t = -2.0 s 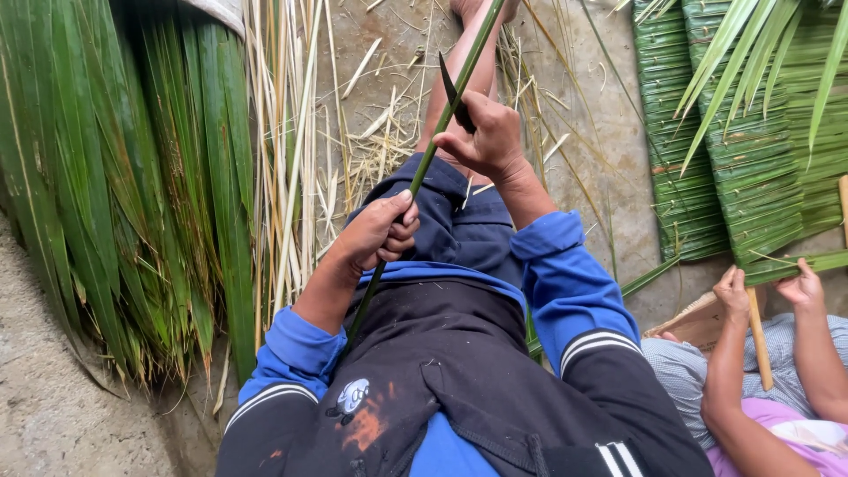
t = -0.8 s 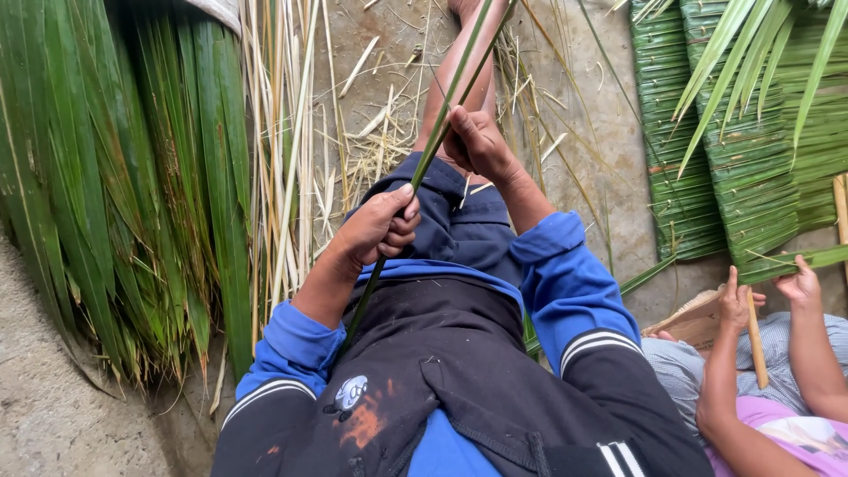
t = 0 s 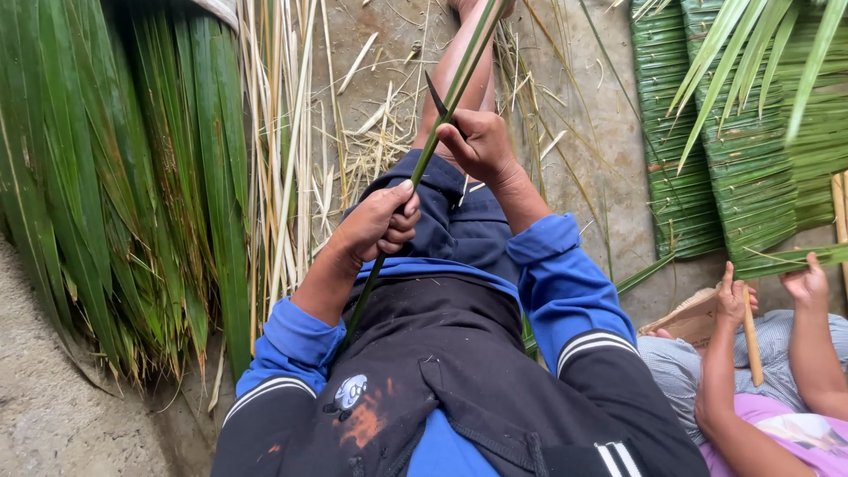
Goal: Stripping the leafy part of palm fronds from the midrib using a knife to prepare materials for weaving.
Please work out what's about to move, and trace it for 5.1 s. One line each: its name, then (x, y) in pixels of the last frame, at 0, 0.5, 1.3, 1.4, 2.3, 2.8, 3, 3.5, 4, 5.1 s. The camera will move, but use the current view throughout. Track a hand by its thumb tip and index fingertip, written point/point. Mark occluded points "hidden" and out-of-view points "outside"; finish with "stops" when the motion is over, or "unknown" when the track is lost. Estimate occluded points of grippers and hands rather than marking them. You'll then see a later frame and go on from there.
dark-bladed knife: (445, 114) (442, 114) (438, 129) (438, 129) (458, 83) (457, 88) (456, 86) (459, 93) (457, 91) (452, 100)
left hand: (408, 178)/(408, 210) (407, 178)/(407, 208) (408, 175)/(408, 208) (408, 175)/(408, 208) (396, 199)/(399, 222) (403, 201)/(403, 221) (404, 200)/(404, 223) (404, 199)/(403, 221) stops
right hand: (435, 128)/(455, 143) (443, 117)/(451, 156) (434, 135)/(454, 168) (436, 133)/(453, 172) (436, 98)/(463, 102) (442, 103)/(462, 115) (459, 95)/(465, 129) (430, 121)/(467, 113) (427, 121)/(465, 102) (421, 137)/(463, 111)

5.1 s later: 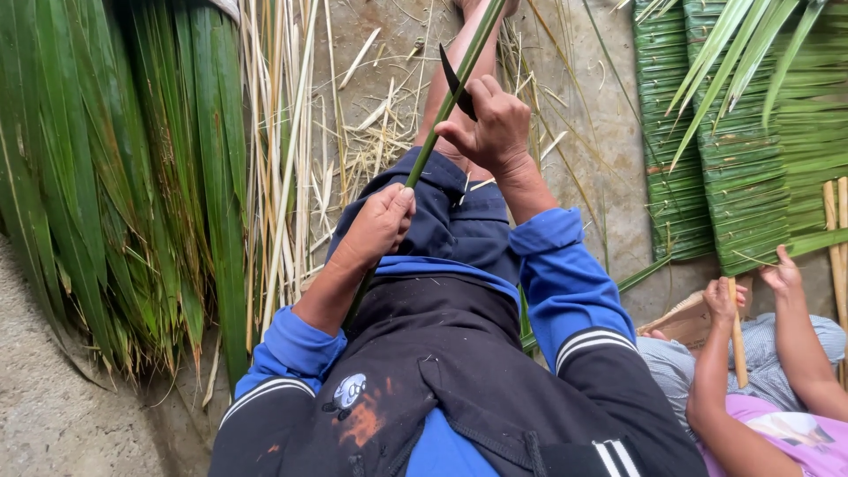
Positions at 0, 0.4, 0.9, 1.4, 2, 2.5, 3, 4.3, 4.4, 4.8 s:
dark-bladed knife: (460, 95) (450, 100) (454, 105) (451, 106) (438, 115) (434, 126) (436, 122) (466, 68) (467, 68) (460, 86)
left hand: (406, 189)/(411, 213) (407, 185)/(413, 210) (408, 184)/(407, 207) (408, 181)/(407, 204) (405, 178)/(411, 205) (405, 174)/(411, 199) (406, 171)/(414, 194) (404, 195)/(409, 213) stops
right hand: (428, 132)/(470, 106) (448, 109)/(465, 138) (424, 134)/(461, 113) (425, 134)/(457, 106) (441, 117)/(451, 160) (419, 144)/(438, 135) (438, 120)/(444, 169) (460, 80)/(476, 110) (467, 76)/(472, 117) (432, 109)/(467, 98)

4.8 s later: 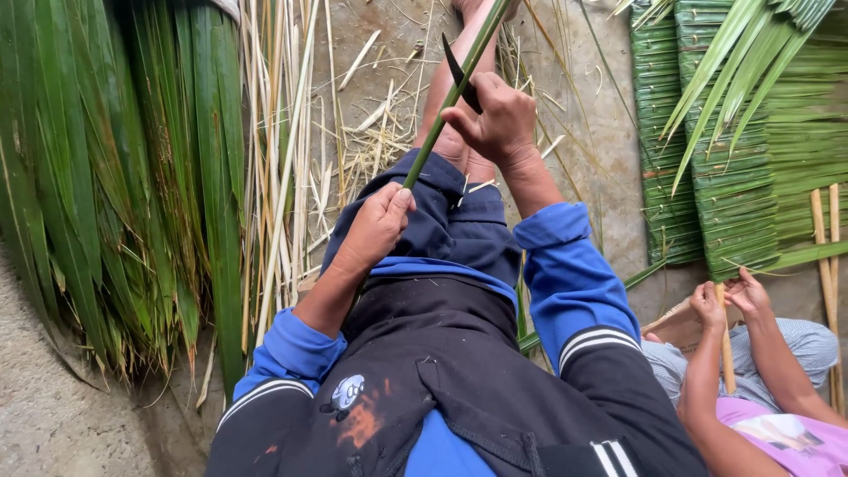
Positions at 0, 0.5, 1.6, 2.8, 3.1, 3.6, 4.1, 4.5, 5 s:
dark-bladed knife: (465, 87) (456, 91) (448, 101) (436, 116) (437, 108) (461, 71) (454, 81) (454, 78) (454, 87)
left hand: (406, 193)/(411, 211) (406, 191)/(411, 209) (408, 182)/(417, 202) (404, 179)/(414, 199) (406, 175)/(417, 191) (392, 198)/(401, 212) (396, 198)/(405, 212) stops
right hand: (438, 110)/(472, 100) (463, 93)/(466, 138) (446, 109)/(463, 144) (435, 116)/(449, 161) (436, 111)/(446, 155) (448, 77)/(454, 96) (440, 94)/(454, 94) (459, 82)/(465, 123) (432, 109)/(462, 100)

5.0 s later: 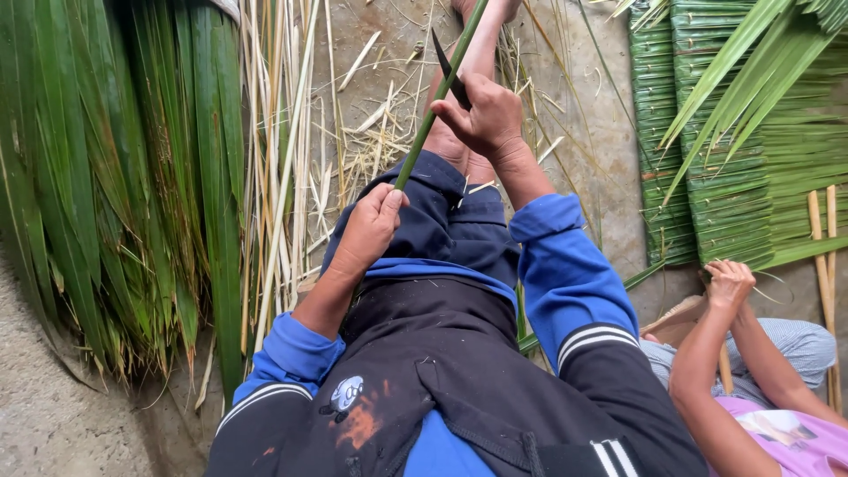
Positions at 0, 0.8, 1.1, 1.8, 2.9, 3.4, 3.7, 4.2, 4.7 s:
dark-bladed knife: (453, 82) (449, 88) (446, 92) (442, 92) (437, 99) (438, 104) (434, 112) (434, 111) (433, 123)
right hand: (430, 104)/(461, 96) (426, 105)/(460, 103) (420, 116)/(457, 102) (450, 87)/(455, 143) (441, 94)/(447, 147) (410, 131)/(452, 113) (416, 133)/(448, 130) (435, 105)/(443, 160) (409, 146)/(447, 130)

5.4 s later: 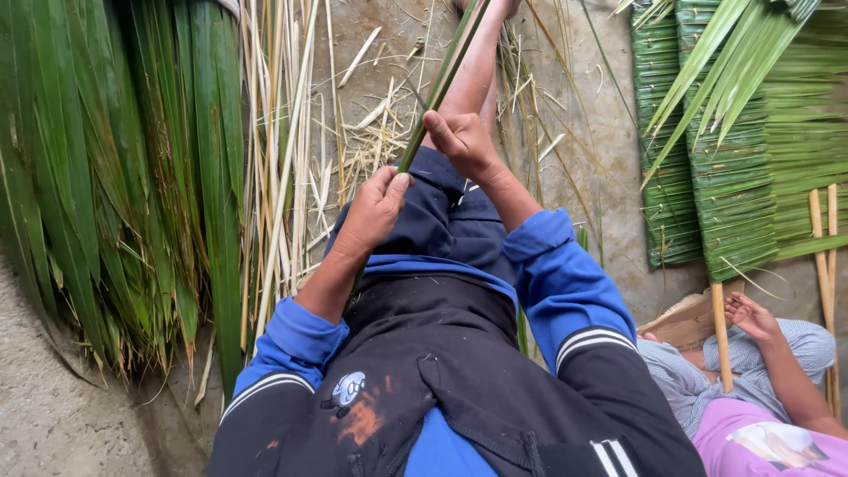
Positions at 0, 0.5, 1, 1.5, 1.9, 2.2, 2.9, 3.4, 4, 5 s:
dark-bladed knife: (428, 111) (449, 63) (447, 79) (446, 71) (452, 82) (446, 89) (442, 91) (441, 104) (438, 103) (444, 96)
left hand: (404, 175)/(412, 185) (394, 195)/(401, 203) (395, 195)/(400, 194) (400, 192)/(405, 191) (400, 190)/(405, 191) (400, 190)/(403, 189) (403, 188)/(409, 187) (405, 187)/(411, 186) (403, 185)/(409, 186) (408, 185)/(405, 174)
right hand: (427, 112)/(440, 155) (443, 73)/(453, 99) (427, 94)/(459, 93) (450, 79)/(458, 122) (433, 97)/(465, 105) (425, 111)/(463, 101) (446, 90)/(453, 140) (430, 116)/(457, 129) (425, 119)/(452, 124) (445, 93)/(454, 136)

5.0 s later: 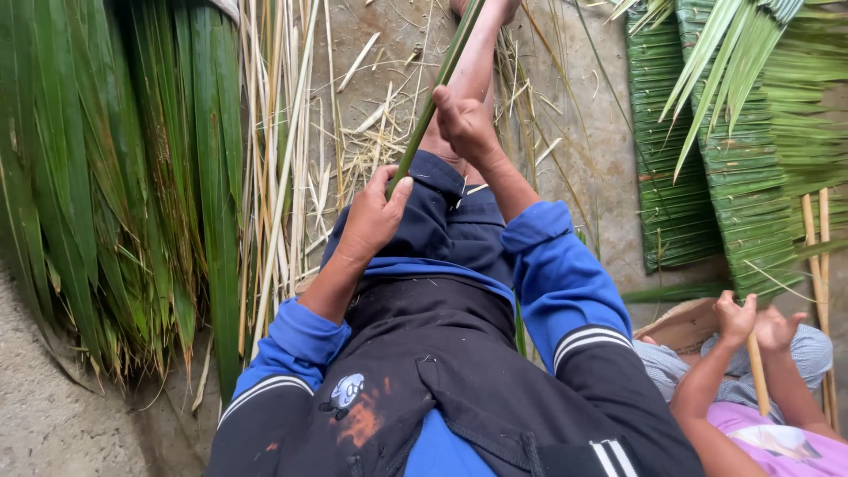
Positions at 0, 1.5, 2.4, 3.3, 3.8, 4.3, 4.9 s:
long green palm strip: (421, 127) (424, 123) (427, 124) (427, 123) (422, 119) (436, 112) (444, 113)
dark-bladed knife: (441, 95) (441, 77) (437, 96) (432, 115) (437, 97) (462, 40) (466, 61)
left hand: (406, 184)/(403, 174) (401, 191)/(399, 182) (407, 185)/(406, 180) (406, 181)/(408, 178) (411, 170)/(405, 163) (408, 197)/(402, 194) (414, 200)/(407, 195)
right hand: (442, 92)/(451, 135) (445, 83)/(454, 124) (438, 106)/(457, 128) (423, 125)/(449, 143) (433, 93)/(437, 136) (463, 50)/(466, 93) (465, 72)/(472, 98)

